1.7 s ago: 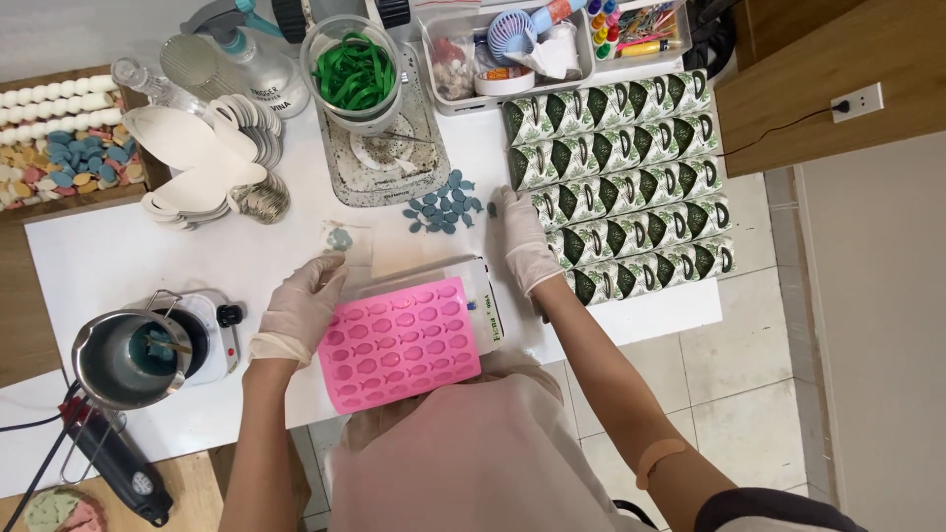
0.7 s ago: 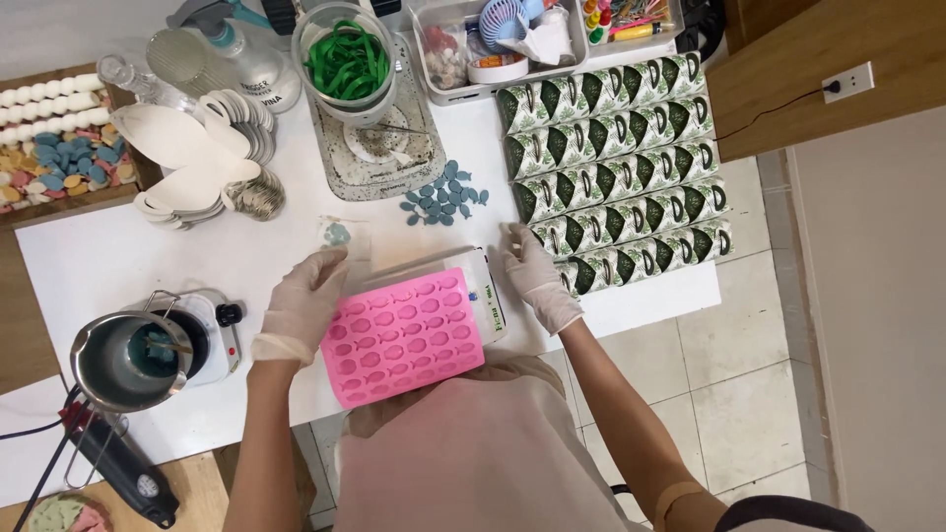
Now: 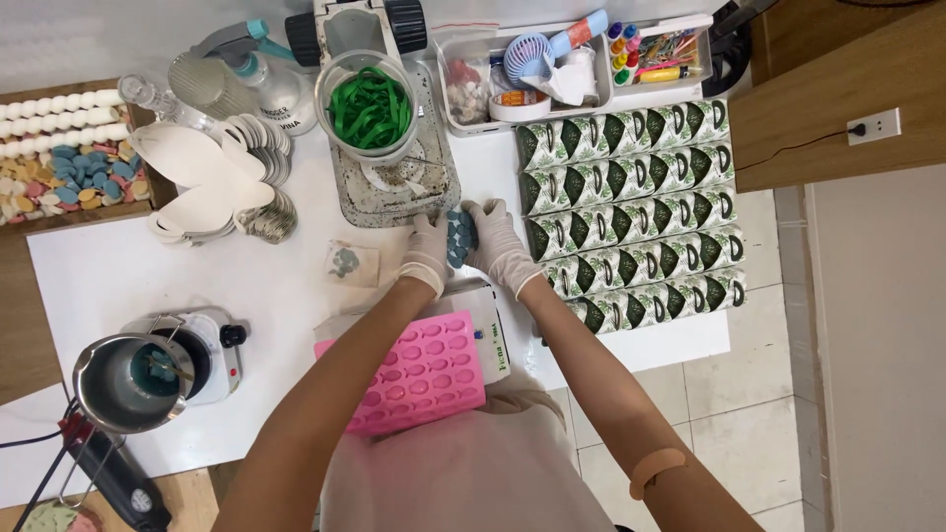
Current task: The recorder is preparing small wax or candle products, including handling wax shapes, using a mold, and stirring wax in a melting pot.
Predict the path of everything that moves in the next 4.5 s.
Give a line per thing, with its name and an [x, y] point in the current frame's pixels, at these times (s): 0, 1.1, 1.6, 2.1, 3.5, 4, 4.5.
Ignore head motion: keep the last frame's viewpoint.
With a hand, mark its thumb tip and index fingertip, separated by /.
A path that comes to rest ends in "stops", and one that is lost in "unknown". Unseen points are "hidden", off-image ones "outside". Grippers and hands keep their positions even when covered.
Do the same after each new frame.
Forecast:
pile of blue wax shapes: [461, 235] [454, 239] [456, 228] [455, 226] [106, 182] [60, 188] [89, 181]
left hand: [445, 267]/[441, 211] [446, 258]/[435, 211] [453, 251]/[441, 211] [456, 239]/[444, 222] [67, 215]/[49, 189] outside [85, 220]/[71, 188]
right hand: [464, 260]/[463, 201] [453, 256]/[450, 215] [445, 242]/[450, 216] [451, 221]/[454, 217] [77, 162]/[85, 184] [45, 163]/[60, 170] [64, 187]/[76, 191]

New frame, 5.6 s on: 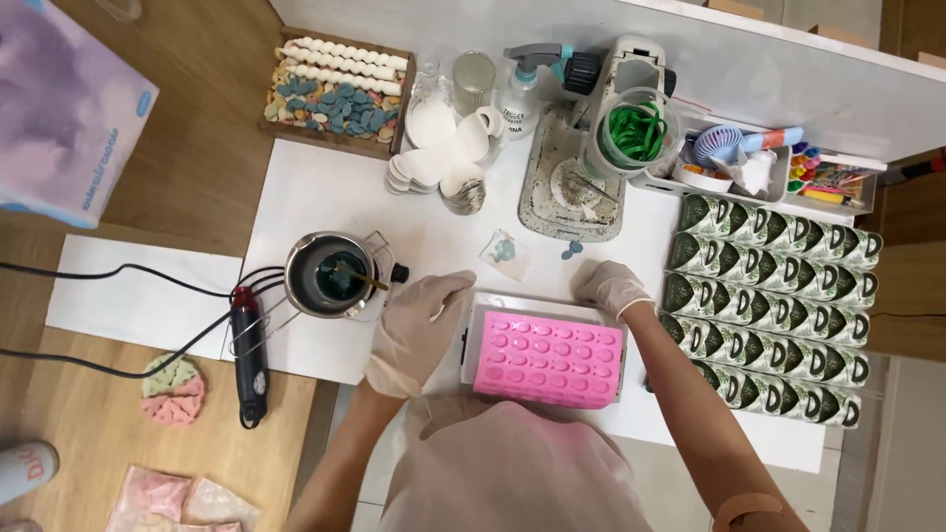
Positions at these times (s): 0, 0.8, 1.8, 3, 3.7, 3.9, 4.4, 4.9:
small cluster of blue wax shapes: [571, 250] [566, 250] [573, 251] [523, 197] hidden hidden hidden hidden
left hand: [461, 299]/[465, 280] [525, 366]/[521, 333] [497, 280]/[496, 267] [492, 260]/[491, 249] [398, 286]/[403, 266] [411, 294]/[421, 276] [545, 350]/[559, 335] [606, 369]/[587, 331]
right hand: [580, 287]/[594, 288] [562, 258]/[567, 243] [565, 258]/[567, 246] [524, 178]/[510, 185] [393, 118]/[382, 119] [449, 151]/[432, 151] [786, 403]/[775, 381] [700, 387]/[694, 381]

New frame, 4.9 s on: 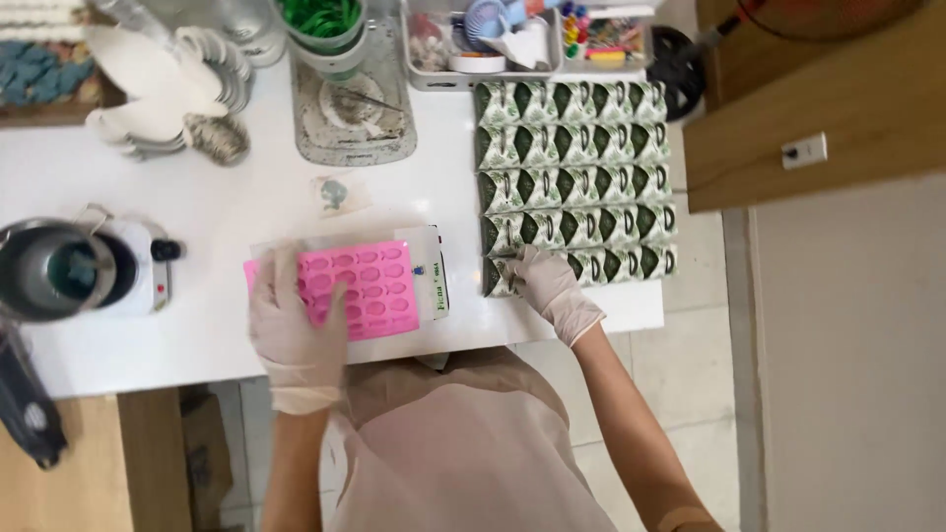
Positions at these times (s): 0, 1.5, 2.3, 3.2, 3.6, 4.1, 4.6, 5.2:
green leaf-patterned folding paper box: [504, 276] [333, 284] [334, 286] [351, 281] [352, 282] [353, 289] [340, 294] [343, 284]
clear packet of dark blue wax: hidden hidden hidden hidden hidden [328, 281] [319, 280] [349, 247]
left hand: [345, 286]/[304, 250] [330, 317]/[288, 300] [286, 308]/[280, 289] [355, 305]/[325, 290] [327, 313]/[318, 295] [365, 316]/[302, 255] [356, 323]/[280, 253] [269, 297]/[265, 284]
right hand: [519, 281]/[512, 276] [300, 296]/[302, 273] [342, 274]/[314, 256] [339, 291]/[340, 278] [336, 294]/[332, 275] [402, 268]/[405, 255] [357, 277]/[349, 248] [345, 272]/[342, 226]

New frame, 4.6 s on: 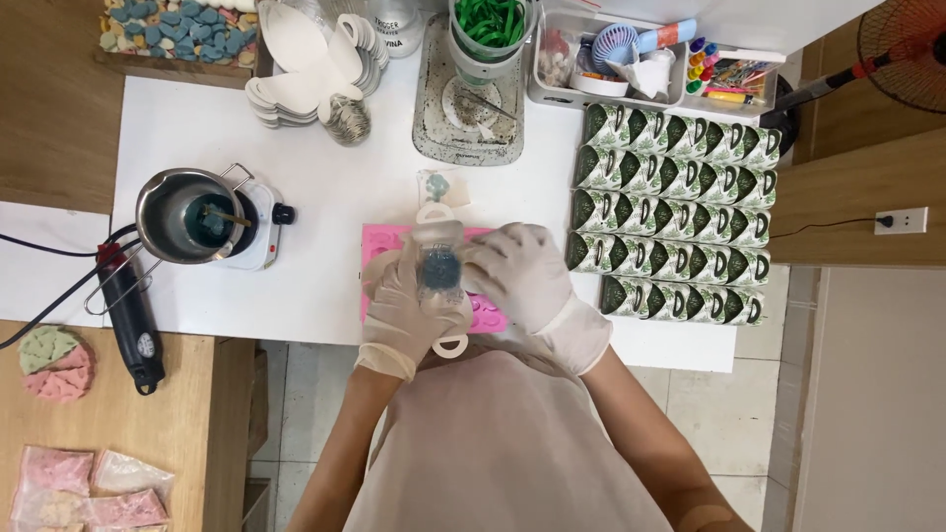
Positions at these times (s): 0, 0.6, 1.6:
green leaf-patterned folding paper box: [442, 284] [440, 273] [298, 48]
clear packet of dark blue wax: [439, 269] [478, 244] [549, 164]
left hand: [459, 315]/[408, 237] [386, 276]/[380, 262] [254, 85]/[243, 79]
right hand: [472, 273]/[472, 245] [469, 267]/[471, 222] [570, 210]/[560, 211]

